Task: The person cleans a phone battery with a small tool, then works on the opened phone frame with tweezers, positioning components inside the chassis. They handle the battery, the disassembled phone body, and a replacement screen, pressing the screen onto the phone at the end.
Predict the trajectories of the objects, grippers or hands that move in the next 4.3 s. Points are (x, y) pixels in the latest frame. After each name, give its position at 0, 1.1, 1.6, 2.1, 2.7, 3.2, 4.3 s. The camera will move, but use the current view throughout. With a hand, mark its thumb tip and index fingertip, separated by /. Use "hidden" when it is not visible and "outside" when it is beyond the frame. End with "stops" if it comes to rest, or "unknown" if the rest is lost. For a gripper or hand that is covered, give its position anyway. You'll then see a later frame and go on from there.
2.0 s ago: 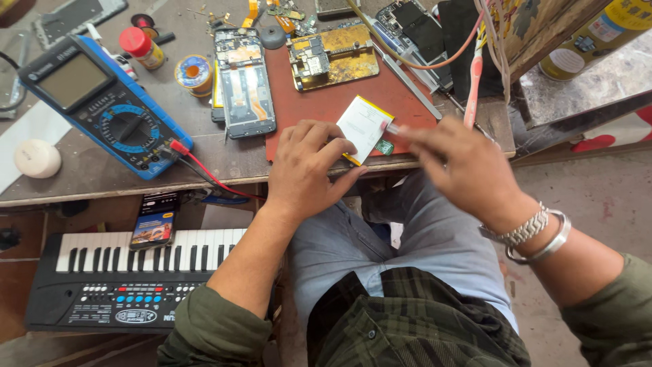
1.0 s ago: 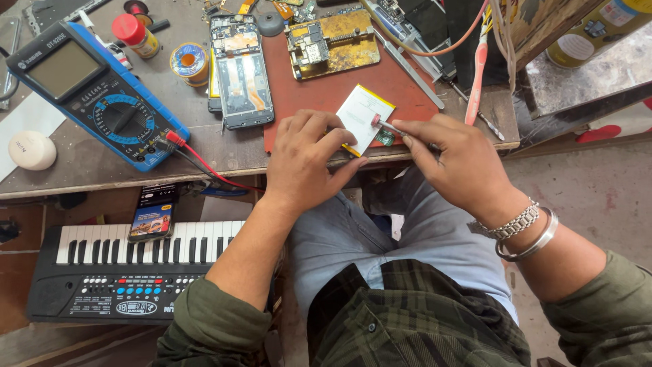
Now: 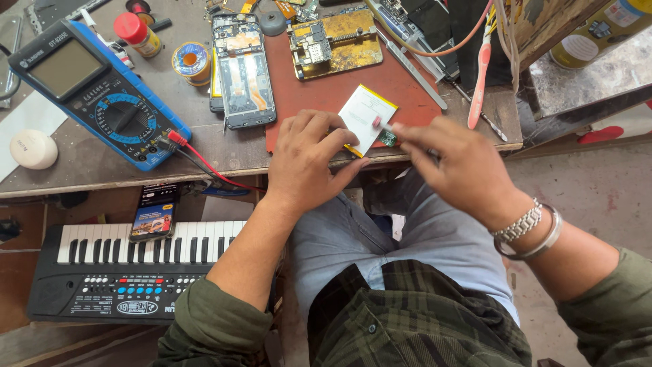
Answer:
small metal tool with pink tip: (402, 135) (403, 131) (395, 137) (399, 136) (410, 120) stops
right hand: (408, 146)/(397, 127) (407, 145)/(410, 113) (399, 145)/(398, 131) (402, 145)/(404, 135) (407, 133)/(409, 123) stops

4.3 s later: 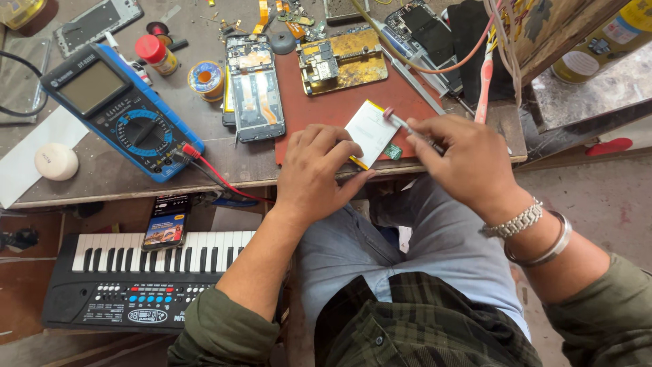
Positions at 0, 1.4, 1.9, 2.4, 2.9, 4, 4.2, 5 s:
white phone battery with yellow edges: (369, 134) (366, 134) (365, 135) (365, 135) (366, 135) (366, 135) (366, 135) (385, 126)
small metal tool with pink tip: (412, 131) (396, 126) (385, 130) (391, 117) (396, 116) (386, 128) (384, 127) (393, 140)
left hand: (368, 174)/(356, 156) (370, 172)/(348, 114) (370, 174)/(349, 108) (372, 172)/(349, 107) (372, 172)/(349, 107) (371, 171)/(351, 108) (371, 172)/(345, 104) (373, 173)/(344, 104)
right hand: (410, 145)/(411, 132) (390, 139)/(396, 125) (385, 139)/(386, 130) (390, 126)/(391, 114) (390, 125)/(393, 116) (387, 135)/(388, 121) (383, 141)/(381, 129) (400, 153)/(396, 135)

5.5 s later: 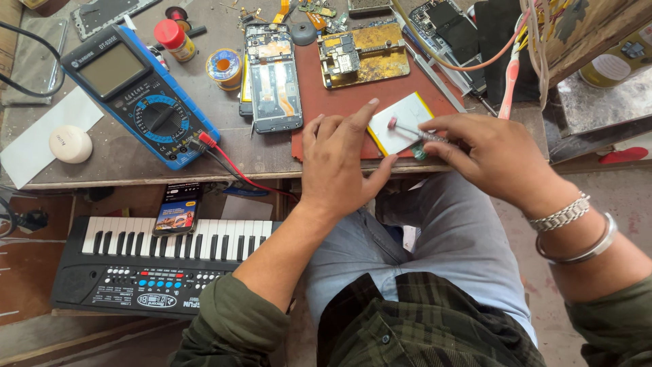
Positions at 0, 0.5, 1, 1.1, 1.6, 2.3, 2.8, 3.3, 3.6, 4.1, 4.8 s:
white phone battery with yellow edges: (401, 124) (394, 138) stops
small metal tool with pink tip: (421, 135) (396, 142) (392, 141) (399, 117) (399, 126) (399, 130) (401, 148) (409, 153) (416, 135) (409, 130) (402, 146)
left hand: (392, 158)/(372, 98) (369, 152)/(364, 88) (372, 159)/(363, 90) stops
right hand: (429, 150)/(427, 128) (419, 148)/(399, 138) (413, 146)/(398, 135) (414, 126)/(406, 113) (415, 135)/(404, 119) (413, 135)/(410, 125) (420, 154)/(407, 142) (427, 158)/(417, 147) (428, 147)/(426, 136) (417, 142)/(412, 129) (417, 153)/(411, 144)

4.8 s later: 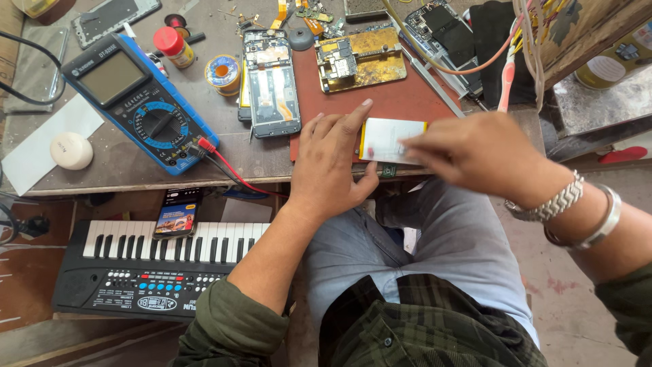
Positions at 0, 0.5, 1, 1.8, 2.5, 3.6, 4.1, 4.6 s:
white phone battery with yellow edges: (392, 141) (393, 141) (393, 141) (391, 138) (380, 132) stops
small metal tool with pink tip: (400, 149) (397, 145) (400, 131) (438, 86) (433, 139) (421, 154) (431, 142) (414, 164)
left hand: (372, 164)/(365, 98) (373, 163)/(365, 98) (374, 164)/(365, 97) (381, 168)/(363, 106) (389, 174)/(372, 142) stops
right hand: (415, 156)/(409, 146) (410, 151)/(406, 137) (409, 141)/(408, 128) (454, 96)/(454, 83) (437, 150)/(431, 131) (434, 165)/(426, 149) (435, 155)/(432, 141) (426, 175)/(417, 159)

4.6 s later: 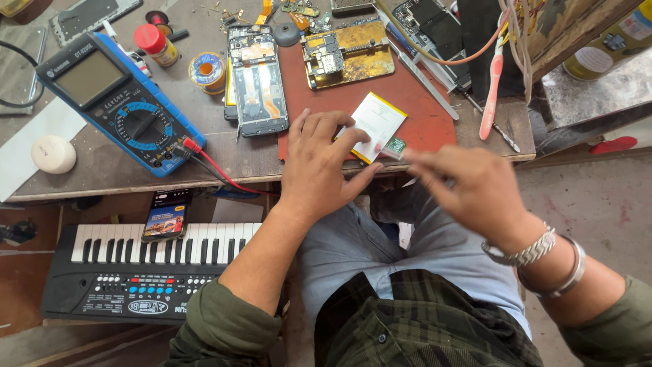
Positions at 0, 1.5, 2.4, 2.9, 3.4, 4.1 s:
small metal tool with pink tip: (404, 159) (383, 158) (383, 148) (401, 115) (394, 120) (383, 137)
left hand: (376, 168)/(362, 140) (376, 167)/(360, 105) (377, 167)/(361, 104) (376, 168)/(358, 103) stops
right hand: (417, 170)/(408, 155) (397, 170)/(385, 150) (393, 160)/(385, 143) (396, 132)/(398, 118) (394, 133)/(396, 122) (395, 146)/(387, 127)

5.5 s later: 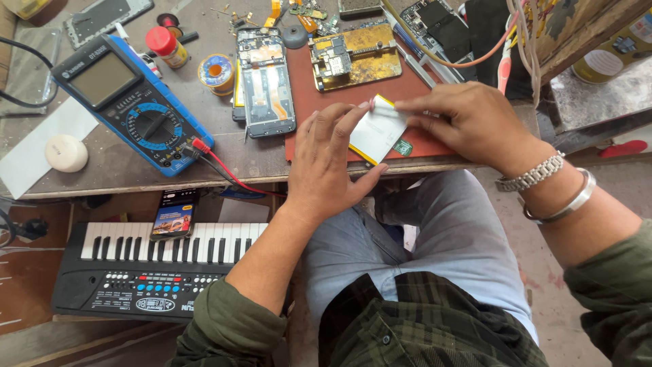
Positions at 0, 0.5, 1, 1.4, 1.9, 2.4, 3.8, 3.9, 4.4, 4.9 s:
small metal tool with pink tip: (400, 111) (415, 106) (390, 134) (398, 117) (390, 128) (386, 148) (407, 160) (418, 151) (408, 154) (405, 155)
right hand: (411, 124)/(397, 107) (419, 121)/(413, 100) (398, 148)/(390, 130) (400, 135)/(395, 121) (390, 146)/(385, 131) (394, 160)/(386, 145) (419, 172)/(415, 155) (427, 163)/(423, 148) (418, 165)/(413, 150) (417, 168)/(413, 153)

